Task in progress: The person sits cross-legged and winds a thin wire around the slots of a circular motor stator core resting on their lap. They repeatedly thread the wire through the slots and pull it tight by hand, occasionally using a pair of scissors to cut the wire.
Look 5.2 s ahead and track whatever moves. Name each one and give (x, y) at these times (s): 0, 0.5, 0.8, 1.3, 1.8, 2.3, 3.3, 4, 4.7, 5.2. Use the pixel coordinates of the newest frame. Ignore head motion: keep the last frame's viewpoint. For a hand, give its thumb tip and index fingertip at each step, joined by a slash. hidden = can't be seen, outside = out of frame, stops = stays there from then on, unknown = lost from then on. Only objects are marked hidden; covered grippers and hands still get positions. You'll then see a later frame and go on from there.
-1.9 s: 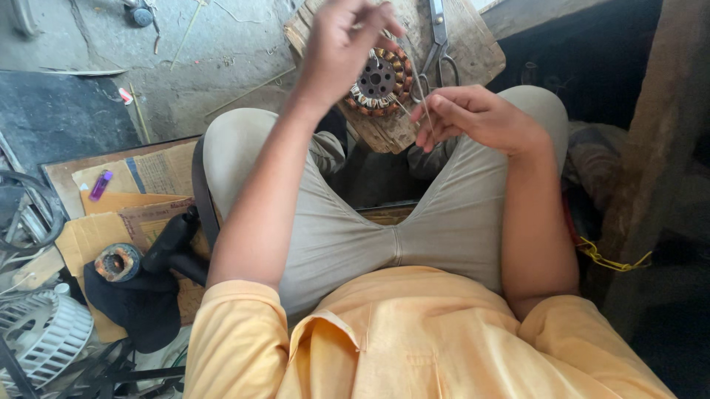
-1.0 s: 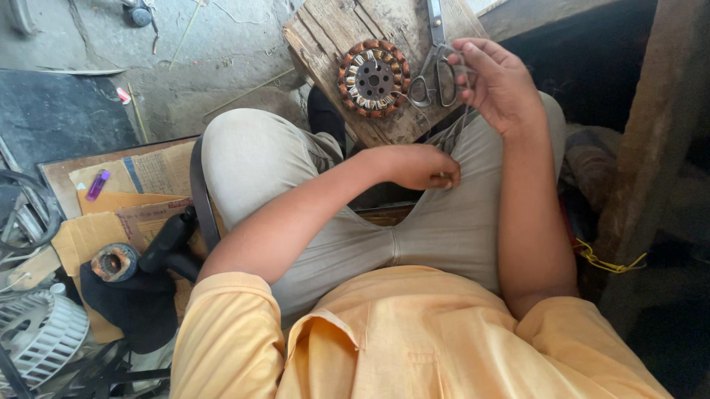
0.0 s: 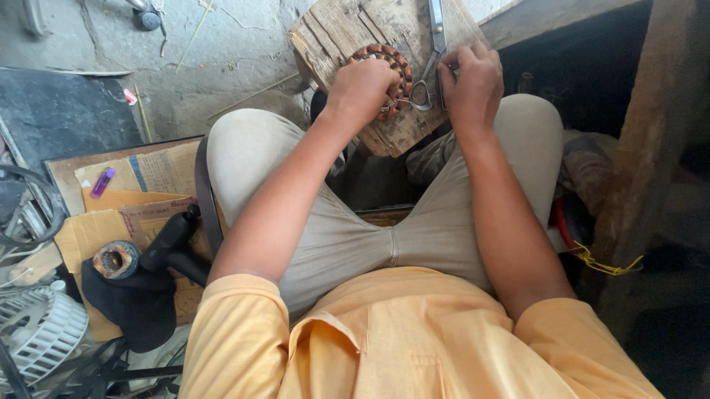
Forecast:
thin white wire: (422, 104) (420, 86) (420, 94) (414, 92) (414, 86) (419, 106) (413, 102) (401, 106) (392, 96) (364, 75)
left hand: (383, 89)/(387, 94) (385, 97)/(388, 93) (385, 100)/(386, 95) (389, 94)/(388, 82) (394, 78)/(390, 74) (385, 99)/(387, 92) (386, 98)/(385, 94) (379, 94)/(383, 88) (368, 32)/(362, 34) (317, 6)/outside
right hand: (442, 66)/(447, 63) (427, 83)/(429, 69) (432, 91)/(434, 81) (422, 92)/(428, 84) (423, 89)/(422, 84) (435, 103)/(434, 93) (425, 100)/(429, 92) (409, 110)/(419, 106) (404, 106)/(414, 99) (414, 85)/(413, 94)

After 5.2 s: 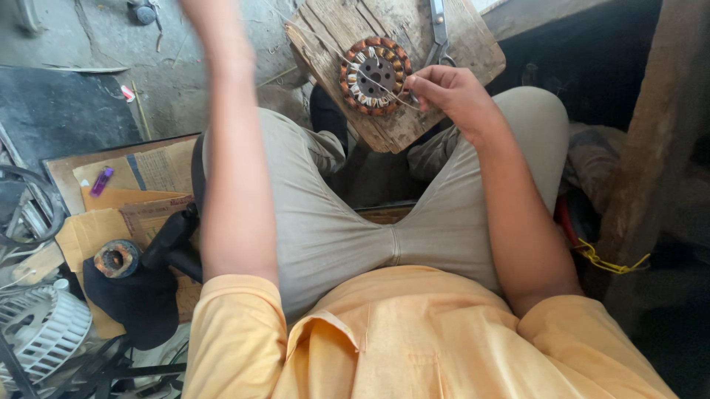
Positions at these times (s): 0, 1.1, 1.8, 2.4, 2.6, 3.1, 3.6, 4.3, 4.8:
thin white wire: (361, 72) (380, 86) (377, 67) (394, 92) (392, 90) (405, 101) (416, 110) (417, 70) (418, 29)
left hand: (312, 2)/outside (352, 49)/(350, 53) unknown
right hand: (412, 82)/(411, 91) (406, 99)/(408, 85) (396, 102)/(401, 95) (400, 103)/(403, 94) (399, 101)/(402, 92) (394, 30)/(382, 47) unknown

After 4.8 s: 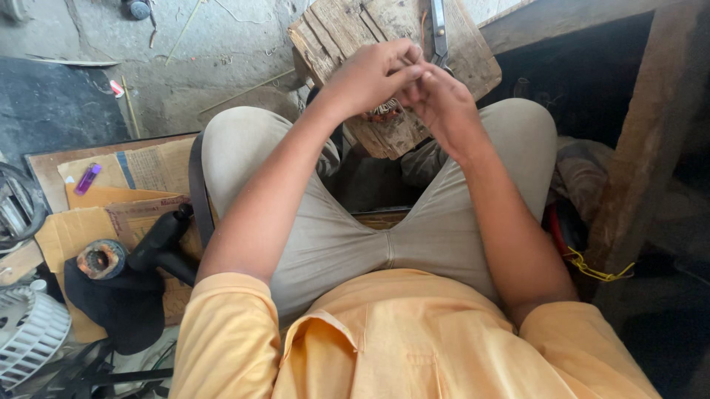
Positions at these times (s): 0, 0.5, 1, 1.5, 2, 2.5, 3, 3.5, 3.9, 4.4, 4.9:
thin white wire: (423, 33) (419, 109) (410, 107) (405, 106) (404, 108) (400, 104) (399, 104) (401, 103) (401, 102) (396, 90) (386, 78)
left hand: (416, 76)/(418, 77) (389, 86)/(386, 74) (402, 83)/(396, 81) (386, 93)/(385, 88) (383, 84)/(388, 87) (384, 86)/(389, 87) (383, 84)/(389, 86) (386, 90)/(390, 85) (385, 86)/(390, 85) (372, 67)/(377, 62) unknown
right hand: (432, 69)/(409, 78) (430, 90)/(424, 90) (419, 90)/(420, 86) (416, 105)/(425, 101) (415, 105)/(423, 106) (411, 103)/(419, 103) (404, 105)/(419, 106) (407, 104)/(423, 105) (405, 105)/(416, 105) (407, 93)/(417, 95) (420, 88)/(410, 88)

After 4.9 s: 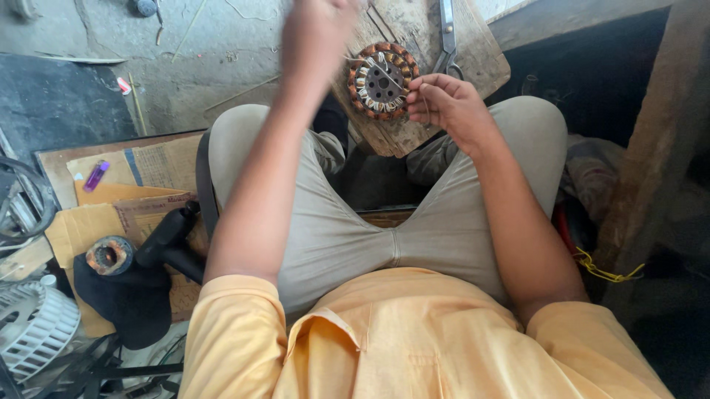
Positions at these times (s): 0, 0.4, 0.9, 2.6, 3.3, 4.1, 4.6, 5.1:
thin white wire: (388, 76) (419, 41) (422, 40) (391, 82) (431, 80) (427, 110) (409, 98) (402, 93)
right hand: (423, 86)/(413, 86) (419, 84)/(409, 83) (412, 94)/(406, 94) (397, 105)/(389, 83) (469, 88)/(479, 66) (447, 74)/(457, 82) (416, 94)/(426, 99) (408, 95)/(419, 94)

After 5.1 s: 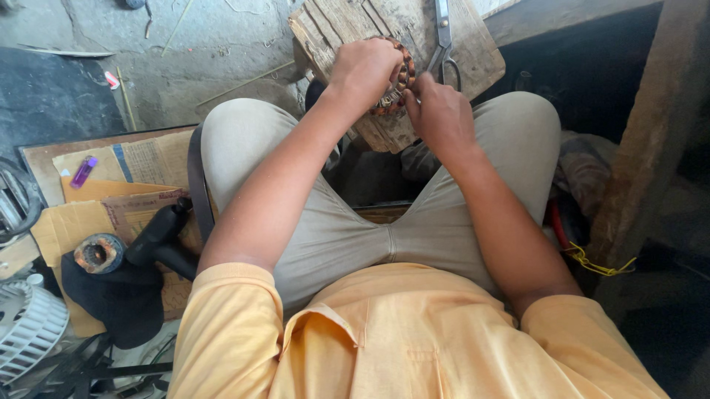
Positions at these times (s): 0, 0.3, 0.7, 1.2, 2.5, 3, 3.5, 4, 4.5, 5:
thin white wire: (402, 89) (404, 87) (403, 87) (421, 55) (414, 92) (433, 93) (473, 49) (438, 137) (425, 148) (423, 149)
left hand: (387, 73)/(388, 76) (390, 74)/(390, 76) (390, 72)/(387, 71) (370, 40)/(360, 53) (397, 75)/(396, 75) (397, 80)/(389, 98) (378, 27)/(382, 33) (466, 224)/(484, 209) (390, 69)/(382, 63) (392, 68)/(391, 70)
right hand: (407, 92)/(418, 90) (412, 92)/(422, 85) (406, 93)/(414, 85) (402, 90)/(407, 74) (422, 102)/(423, 93) (449, 77)/(440, 84) (615, 30)/(614, 8) (435, 76)/(439, 71) (417, 90)/(429, 87) (408, 89)/(419, 85)

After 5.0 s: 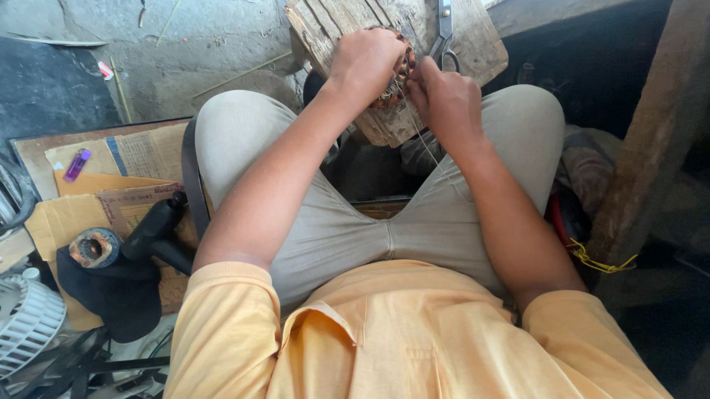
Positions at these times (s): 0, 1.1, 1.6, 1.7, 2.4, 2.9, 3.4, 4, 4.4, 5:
thin white wire: (424, 144) (387, 62) (441, 63) (458, 71) (441, 104) (559, 103) (492, 112) (491, 63) (447, 78) (434, 98)
left hand: (392, 60)/(391, 63) outside/(313, 13) (367, 37)/(361, 30) (390, 61)/(390, 49) (390, 62)/(392, 64) (400, 76)/(403, 73) (456, 74)/(458, 45) (397, 41)/(405, 48) (407, 45)/(403, 46) (392, 65)/(391, 57)
right hand: (408, 83)/(420, 78) (419, 79)/(424, 75) (483, 51)/(478, 49) (515, 43)/(506, 44) (487, 122)/(480, 117) (643, 44)/(619, 60) (549, 80)/(526, 99) (531, 73)/(523, 86) (467, 64)/(461, 51) (440, 46)/(446, 46)

